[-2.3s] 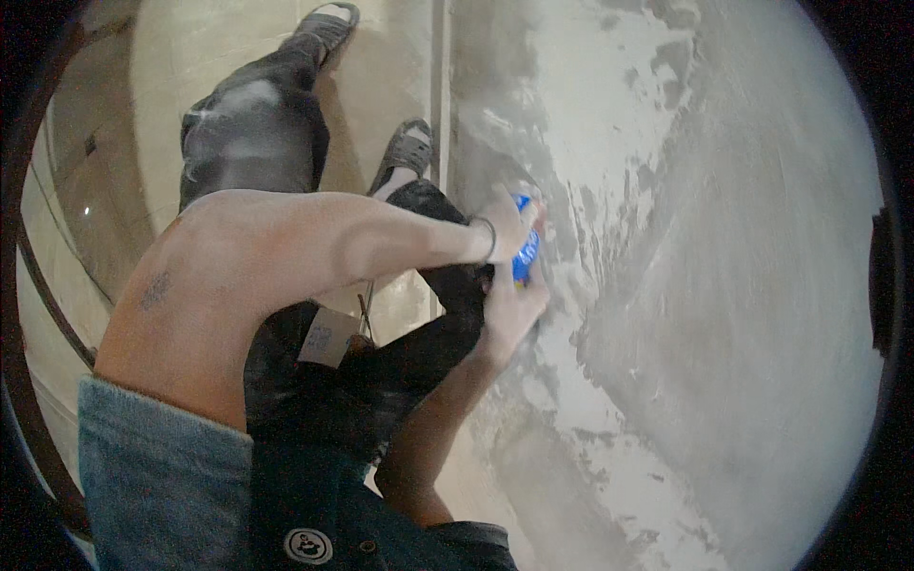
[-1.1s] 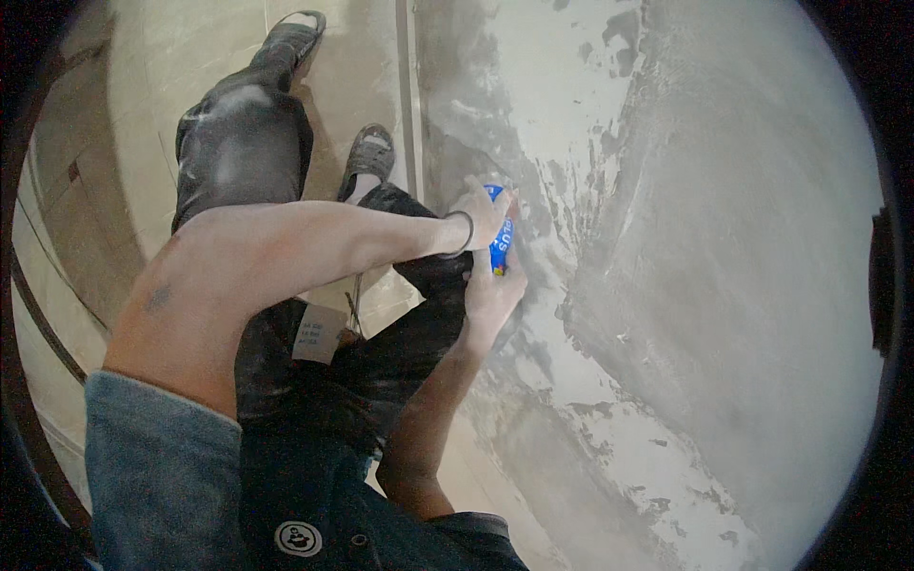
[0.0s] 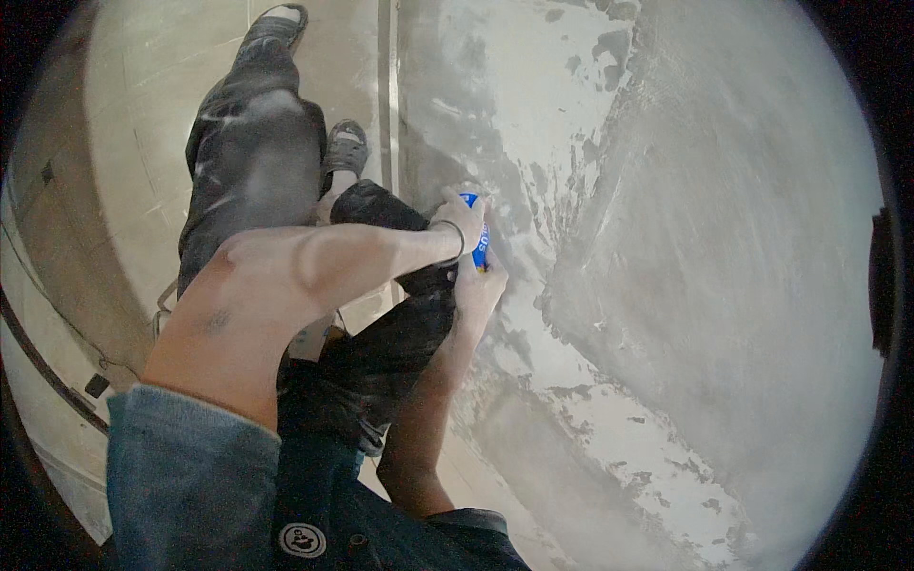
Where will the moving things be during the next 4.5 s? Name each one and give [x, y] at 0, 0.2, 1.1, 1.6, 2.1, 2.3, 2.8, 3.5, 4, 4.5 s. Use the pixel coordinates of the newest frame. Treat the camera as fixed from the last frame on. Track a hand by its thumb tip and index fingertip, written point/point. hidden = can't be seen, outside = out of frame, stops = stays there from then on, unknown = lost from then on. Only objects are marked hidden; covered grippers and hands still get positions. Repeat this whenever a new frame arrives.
plastic bottle with blue label and sandpaper: [477, 233] [500, 267] [490, 250] [487, 258] [415, 310] [418, 369] [431, 427] [405, 400] [420, 372] [428, 372]
left hand: [496, 213]/[459, 205] [508, 232]/[472, 220] [491, 237]/[477, 215] [502, 226]/[479, 200] [451, 278]/[420, 219] [455, 364]/[448, 304] [469, 440]/[473, 409] [448, 389]/[428, 372] [459, 369]/[445, 313] [463, 365]/[443, 313]
right hand: [469, 251]/[471, 255] [481, 274]/[479, 277] [479, 267]/[479, 269] [465, 268]/[477, 258] [399, 336]/[450, 299] [396, 377]/[456, 356] [406, 417]/[469, 406] [385, 410]/[442, 375] [400, 396]/[443, 360] [408, 398]/[455, 369]

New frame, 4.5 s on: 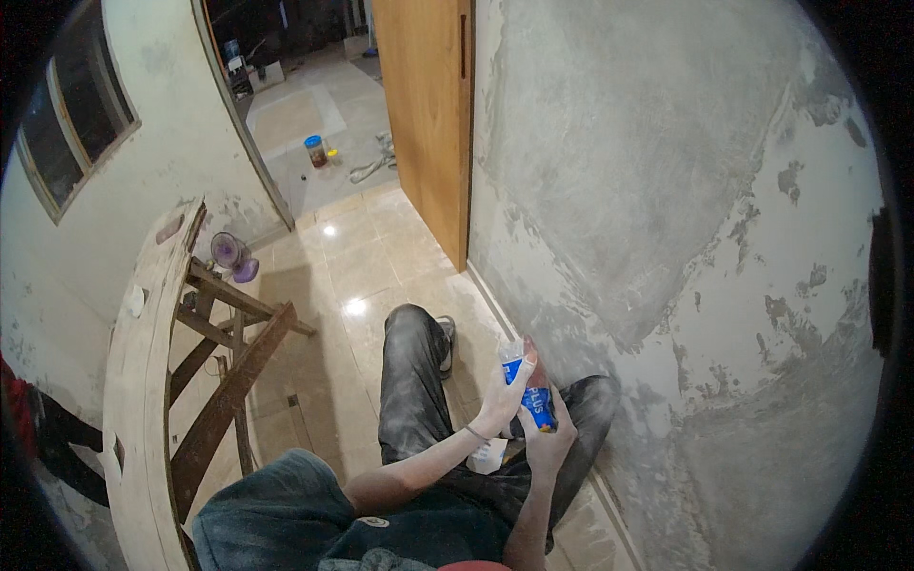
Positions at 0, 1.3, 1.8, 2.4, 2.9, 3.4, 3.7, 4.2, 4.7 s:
plastic bottle with blue label and sandpaper: [530, 388] [572, 352] [583, 243] [622, 311] [591, 262] [582, 274] [602, 272] [597, 304] [611, 264]
small folded piece of brown sandpaper: hidden hidden hidden hidden hidden [715, 291] [716, 299] [720, 302] [625, 193]
left hand: [530, 356]/[524, 354] [566, 327]/[566, 320] [579, 218]/[573, 233] [627, 309]/[605, 287] [605, 257]/[580, 235] [596, 269]/[571, 253] [613, 267]/[591, 250] [611, 296]/[591, 275] [624, 245]/[605, 242]
right hand: [522, 408]/[552, 386] [566, 374]/[587, 361] [694, 300]/[700, 282] [724, 287]/[724, 282] [721, 283]/[722, 280] [717, 283]/[719, 277] [721, 284]/[721, 278] [723, 284]/[723, 275] [625, 193]/[624, 185]

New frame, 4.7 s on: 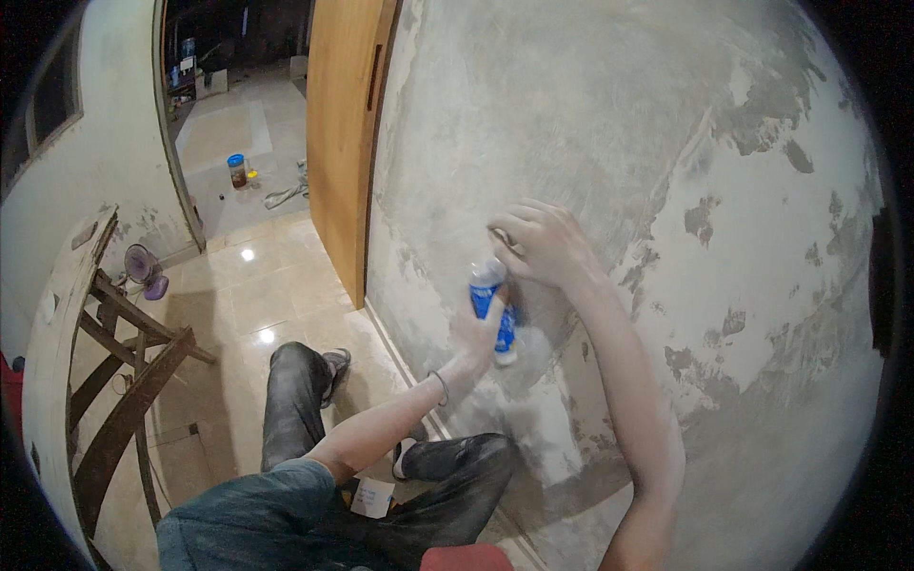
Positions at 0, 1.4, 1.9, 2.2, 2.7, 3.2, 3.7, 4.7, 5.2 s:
plastic bottle with blue label and sandpaper: [493, 310] [465, 345] [427, 284] [435, 304] [452, 328] [431, 308] [422, 295] [437, 322] [437, 324]
small folded piece of brown sandpaper: [501, 236] [468, 270] hidden hidden hidden hidden [436, 229] [428, 236] [428, 242]
left hand: [506, 290]/[488, 286] [468, 318]/[453, 314] [425, 260]/[423, 267] [432, 273]/[433, 276] [452, 305]/[440, 307] [430, 286]/[418, 291] [422, 278]/[404, 291] [439, 298]/[427, 309] [440, 304]/[429, 309]
right hand: [501, 236]/[502, 228] [462, 269]/[468, 262] [458, 262]/[464, 259] [460, 264]/[466, 262] [465, 267]/[470, 264] [466, 267]/[472, 264] [428, 231]/[435, 230] [420, 231]/[433, 231] [423, 242]/[433, 239]

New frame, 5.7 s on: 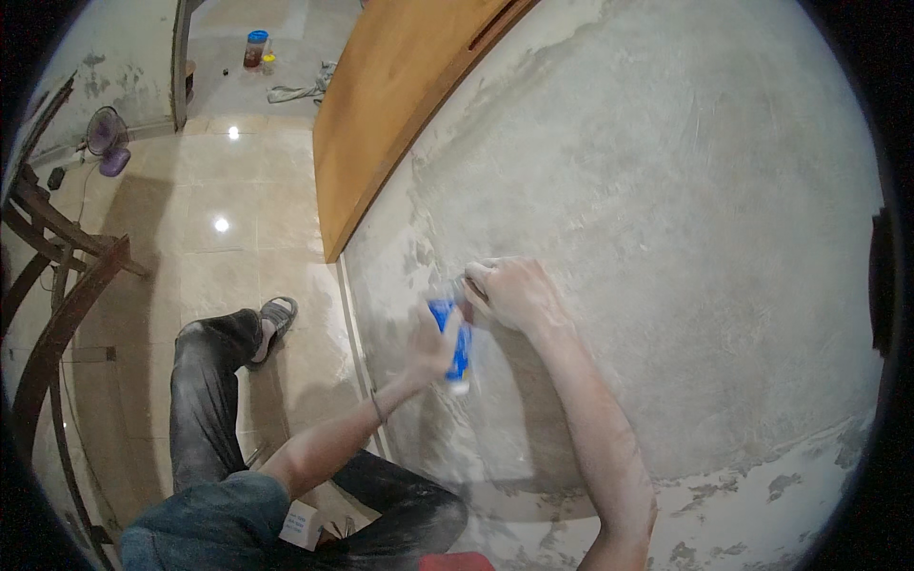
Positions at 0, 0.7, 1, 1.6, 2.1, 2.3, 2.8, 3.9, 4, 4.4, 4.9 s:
plastic bottle with blue label and sandpaper: [451, 337] [440, 346] [445, 384] [434, 390] [430, 361] [430, 377] [434, 388] [470, 399] [507, 422] [612, 498] [750, 553]
small folded piece of brown sandpaper: [476, 290] [467, 315] [467, 317] [453, 323] hidden hidden hidden hidden hidden hidden hidden
left hand: [456, 324]/[429, 308] [441, 321]/[429, 325] [451, 354]/[442, 356] [447, 378]/[430, 372] [436, 342]/[426, 342] [434, 356]/[417, 348] [446, 369]/[425, 358] [485, 399]/[475, 376] [513, 420]/[504, 393] [600, 500]/[614, 458] [664, 565]/[735, 522]
right hand: [469, 282]/[482, 283] [452, 317]/[454, 299] [449, 323]/[454, 305] [438, 322]/[435, 301] [435, 329]/[438, 315] [434, 327]/[442, 315] [440, 330]/[449, 322] [452, 416]/[465, 390] [493, 448]/[521, 426] [578, 519]/[648, 519] unknown

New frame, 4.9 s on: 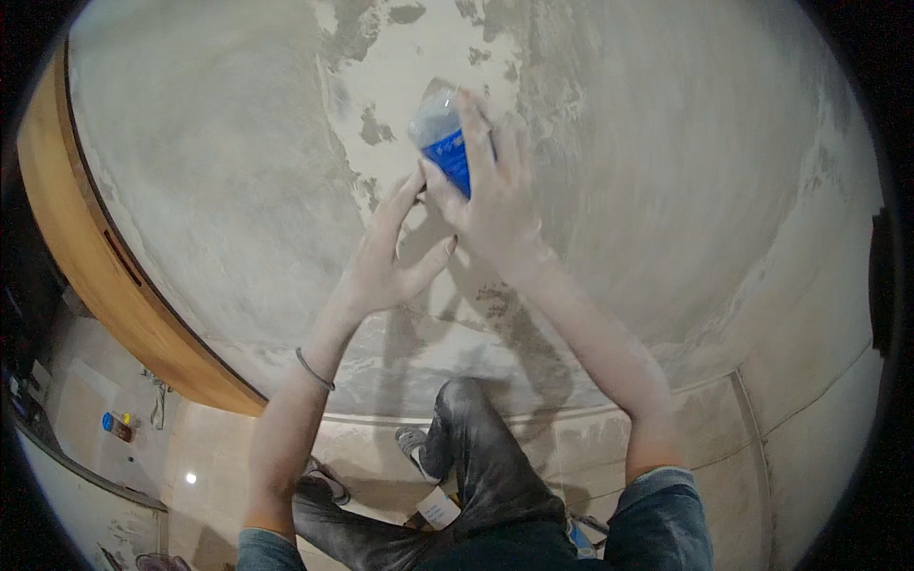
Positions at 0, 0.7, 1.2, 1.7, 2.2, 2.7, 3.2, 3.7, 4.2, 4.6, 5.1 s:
plastic bottle with blue label and sandpaper: [451, 150] [522, 97] [526, 128] [512, 170] [539, 193] [550, 177] [534, 186] [479, 230] [505, 162] [498, 158] [462, 171]
left hand: [446, 249]/[422, 171] [405, 89]/[342, 38] stops
right hand: [434, 162]/[465, 90] [501, 120]/[537, 56] [522, 154]/[521, 88] [509, 193]/[513, 120] [530, 208]/[550, 146] [538, 187]/[564, 135] [527, 197]/[550, 146] [488, 246]/[477, 188] [506, 171]/[500, 111] [491, 171]/[493, 101] [442, 199]/[460, 117]

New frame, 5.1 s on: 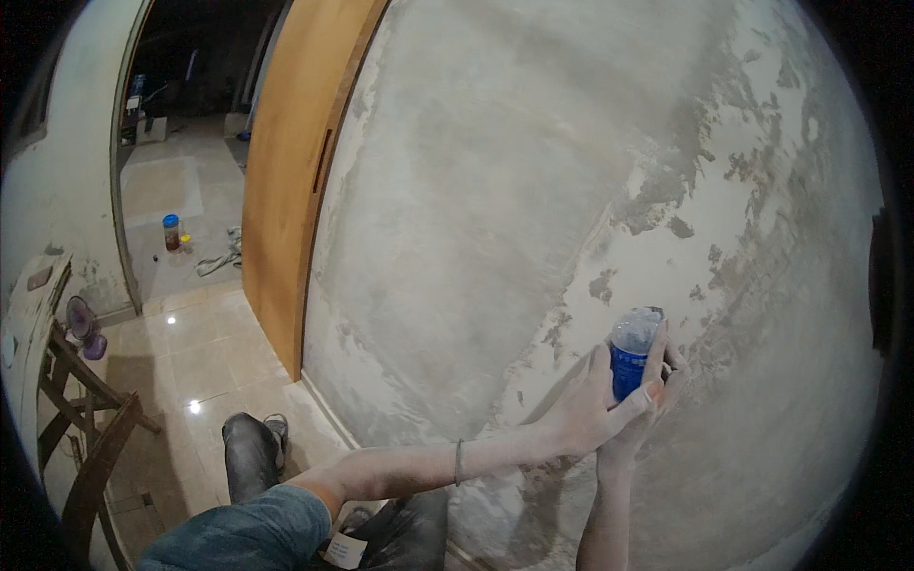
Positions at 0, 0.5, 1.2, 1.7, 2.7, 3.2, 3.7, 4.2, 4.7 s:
plastic bottle with blue label and sandpaper: [633, 361] [630, 325] [616, 313] [590, 254] [570, 361] [558, 351] [544, 367] [542, 377] [519, 435]
small folded piece of brown sandpaper: [667, 370] [667, 365] [737, 264] [738, 262] [739, 254] [737, 255] [736, 254] [734, 255] [688, 286]
left hand: [650, 394]/[612, 355] [662, 333]/[617, 298] [637, 326]/[619, 289] [623, 269]/[593, 244] [584, 372]/[579, 329] [579, 364]/[569, 319] [573, 376]/[567, 329] [570, 386]/[555, 344] [545, 451]/[548, 409]
right hand: [608, 368]/[662, 328] [662, 373]/[693, 327] [732, 256]/[731, 230] [732, 254]/[727, 230] [732, 251]/[731, 222] [730, 250]/[731, 223] [730, 248]/[725, 224] [729, 247]/[725, 228] [683, 277]/[675, 264]

